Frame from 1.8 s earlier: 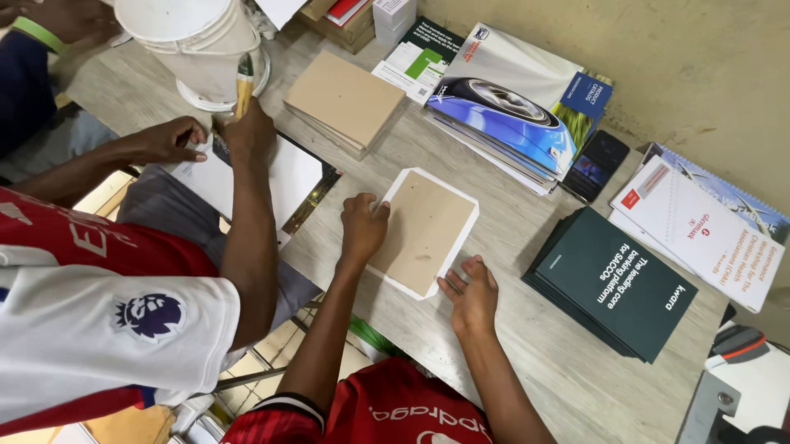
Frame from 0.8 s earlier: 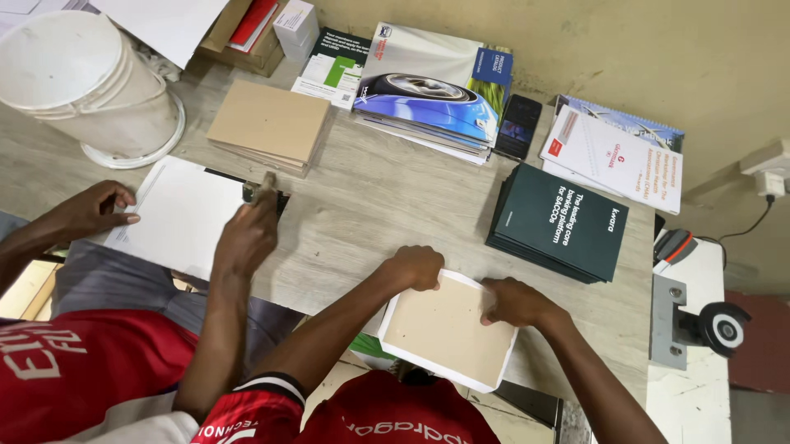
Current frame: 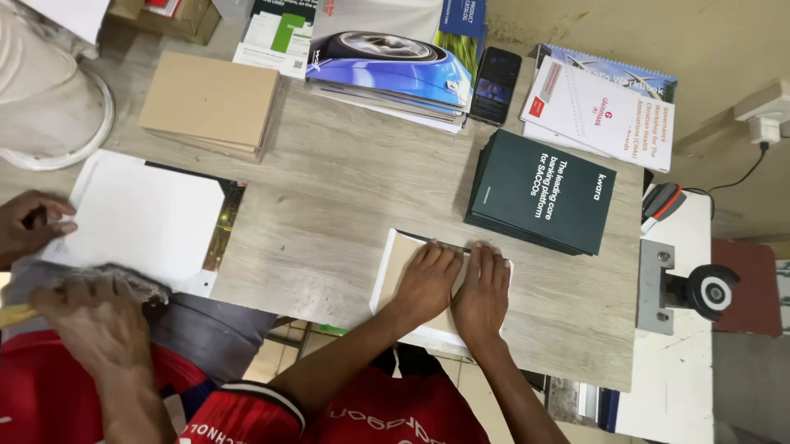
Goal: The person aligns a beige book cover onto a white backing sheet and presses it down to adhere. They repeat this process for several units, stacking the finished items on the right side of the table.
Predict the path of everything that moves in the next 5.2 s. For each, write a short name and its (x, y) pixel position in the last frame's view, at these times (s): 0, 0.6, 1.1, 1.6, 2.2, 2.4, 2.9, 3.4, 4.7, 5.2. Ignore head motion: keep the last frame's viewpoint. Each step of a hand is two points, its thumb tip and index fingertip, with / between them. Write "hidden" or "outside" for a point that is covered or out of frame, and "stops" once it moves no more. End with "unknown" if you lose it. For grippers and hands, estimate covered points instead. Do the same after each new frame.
beige board with white-backed dark green cover sheet: (441, 294) (438, 289) (440, 293) (438, 290) (437, 290) (437, 291) (438, 290) (455, 310) (432, 291) (441, 294)
left hand: (451, 275)/(462, 253) (456, 275)/(457, 252) (459, 287)/(446, 246) (455, 286)/(418, 234) (445, 288)/(429, 237) (448, 287)/(425, 237) (452, 281)/(425, 238) (458, 287)/(436, 256) (417, 253)/(418, 238) (443, 292)/(430, 254)
right hand: (470, 279)/(476, 243) (459, 275)/(472, 252) (459, 272)/(481, 253) (455, 278)/(475, 254) (447, 276)/(443, 250) (450, 283)/(451, 246) (462, 286)/(484, 265) (465, 351)/(447, 349) (466, 280)/(467, 252) (468, 286)/(471, 263)

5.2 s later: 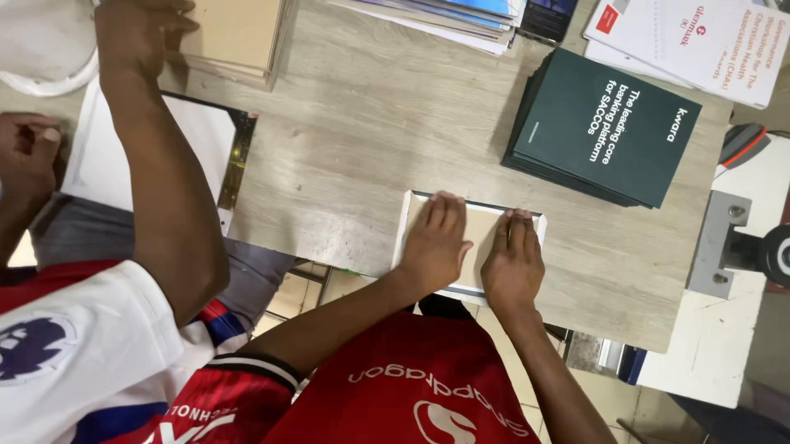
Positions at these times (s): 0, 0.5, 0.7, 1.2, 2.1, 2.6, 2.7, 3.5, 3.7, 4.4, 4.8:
beige board with white-backed dark green cover sheet: (470, 245) (469, 247) (468, 247) (468, 248) (463, 249) (464, 250) (469, 252) (488, 266) (505, 258) (487, 262) (526, 273)
left hand: (473, 243)/(461, 202) (470, 236)/(482, 204) (471, 236)/(483, 214) (472, 239)/(474, 204) (470, 239)/(446, 202) (469, 241)/(458, 198) (469, 239)/(456, 200) (476, 212)/(453, 217) (484, 209)/(450, 225) (441, 234)/(437, 256) (522, 239)/(515, 161)
right hand: (501, 238)/(506, 214) (481, 226)/(482, 208) (486, 221)/(488, 209) (474, 224)/(490, 198) (486, 229)/(491, 200) (509, 238)/(516, 205) (515, 252)/(522, 224) (491, 299)/(475, 309) (515, 297)/(499, 316) (576, 223)/(566, 264) (538, 222)/(525, 222)

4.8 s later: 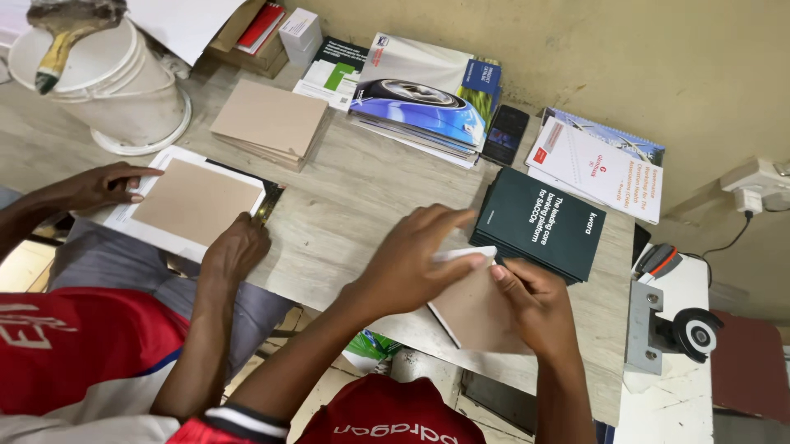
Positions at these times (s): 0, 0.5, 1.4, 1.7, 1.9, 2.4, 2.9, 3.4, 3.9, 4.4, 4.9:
beige board with white-backed dark green cover sheet: (488, 302) (482, 317) (493, 329) (491, 334) (480, 308) (439, 309) (437, 315) (413, 308) (364, 312) (365, 313) (356, 322)
left hand: (481, 261)/(477, 214) (471, 259)/(477, 260) (484, 262)/(480, 275) (484, 270)/(486, 277) (402, 265)/(425, 247) (395, 276)/(404, 288) (399, 270)/(405, 282) (393, 262)/(394, 291) (370, 267)/(371, 291) (363, 265)/(369, 282) (362, 257)/(380, 259)
right hand: (497, 273)/(489, 274) (489, 272)/(475, 269) (493, 283)/(481, 286) (493, 287)/(481, 290) (521, 267)/(506, 270) (507, 260)/(493, 285) (515, 268)/(503, 286) (469, 282)/(460, 274) (370, 275)/(370, 267) (359, 259)/(372, 265) (350, 261)/(354, 266)

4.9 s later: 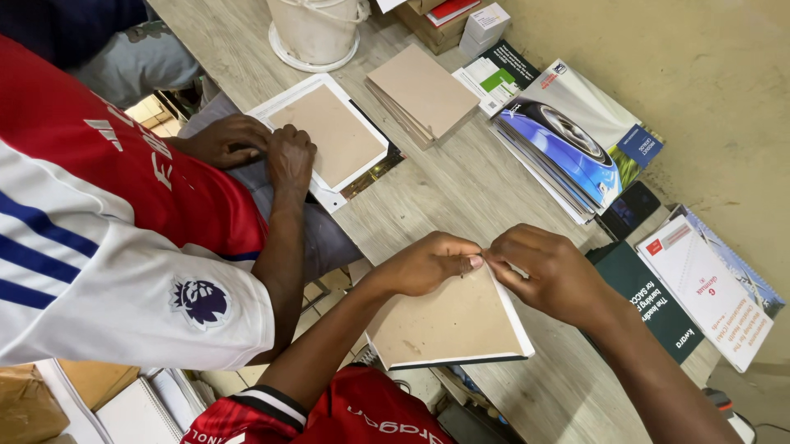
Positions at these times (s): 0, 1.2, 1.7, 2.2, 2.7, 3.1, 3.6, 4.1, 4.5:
beige board with white-backed dark green cover sheet: (449, 314) (486, 310) (477, 339) (477, 346) (478, 336) (481, 339) (484, 341) (477, 351) (476, 345)
left hand: (472, 258)/(488, 268) (470, 240)/(483, 254) (476, 253)/(488, 277) (478, 274)/(483, 280) (488, 287)/(489, 269) (497, 311)/(500, 303) (498, 314)/(511, 300) (503, 326)/(519, 311) (505, 326)/(506, 308)
right hand: (487, 261)/(487, 268) (562, 305)/(548, 308) (538, 329)/(536, 321) (537, 325)/(536, 320) (535, 321)/(533, 309) (516, 321)/(532, 309) (508, 320)/(534, 300) (510, 333)/(527, 313) (513, 343)/(530, 331)

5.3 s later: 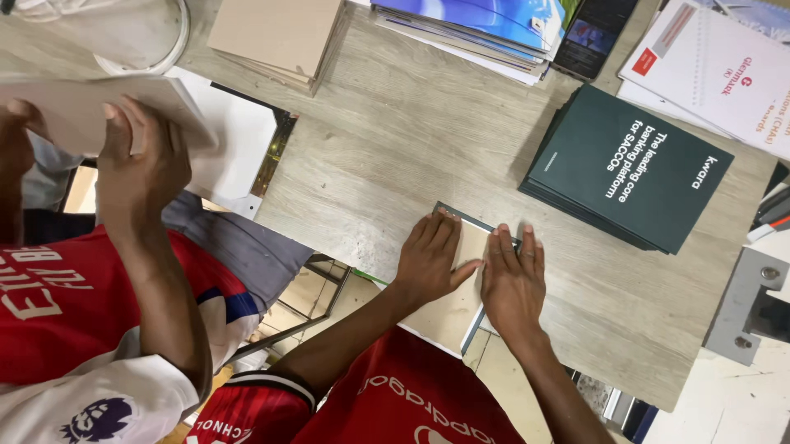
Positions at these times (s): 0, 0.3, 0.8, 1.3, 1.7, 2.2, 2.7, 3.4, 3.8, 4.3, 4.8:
beige board with white-backed dark green cover sheet: (454, 280) (450, 275) (449, 275) (459, 276) (469, 256) (456, 257) (437, 257) (476, 227) (479, 284) (511, 326) (495, 335)
left hand: (483, 265)/(459, 221) (475, 256)/(458, 223) (464, 249)/(454, 235) (449, 231)/(445, 217) (459, 187)/(446, 212) (431, 198)/(427, 216) (403, 173)/(375, 202) (368, 225)/(393, 224) (489, 233)/(475, 234) (474, 242)/(471, 260) (469, 248)/(457, 258)
right hand: (486, 261)/(493, 234) (477, 252)/(463, 217) (473, 227)/(444, 205) (479, 327)/(471, 325) (529, 299)/(550, 331) (537, 286)/(570, 312) (519, 271)/(561, 294) (557, 231)/(547, 236) (492, 246)/(489, 266) (504, 261)/(520, 285) (492, 266)/(507, 290)

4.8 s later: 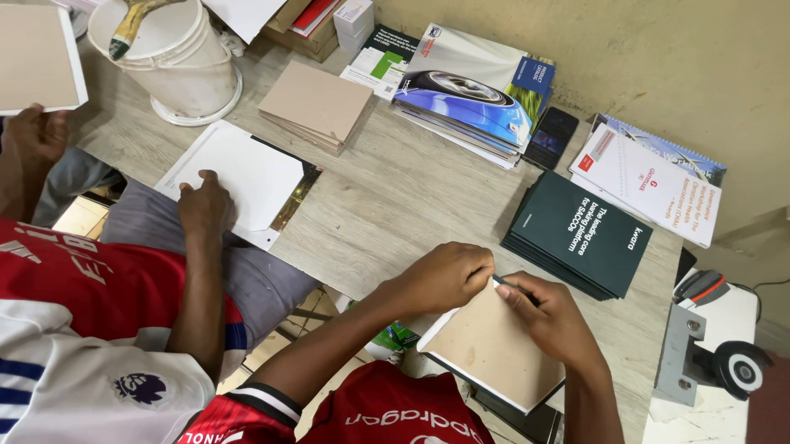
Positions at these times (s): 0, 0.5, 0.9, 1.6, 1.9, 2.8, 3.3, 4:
beige board with white-backed dark green cover sheet: (502, 344) (507, 346) (518, 342) (510, 348) (505, 344) (467, 306) (452, 306) (439, 307)
left hand: (482, 271)/(472, 279) (485, 285)/(475, 291) (484, 281)/(477, 294) (480, 276)/(475, 291) (480, 277)/(482, 296) (427, 258)/(437, 253) (414, 260)/(417, 275) (401, 259)/(404, 273)
right hand: (499, 287)/(510, 309) (494, 287)/(485, 300) (493, 286)/(482, 293) (494, 289)/(481, 294) (497, 293)/(488, 300) (528, 277)/(523, 269) (525, 270)/(518, 275) (515, 266)/(500, 277)

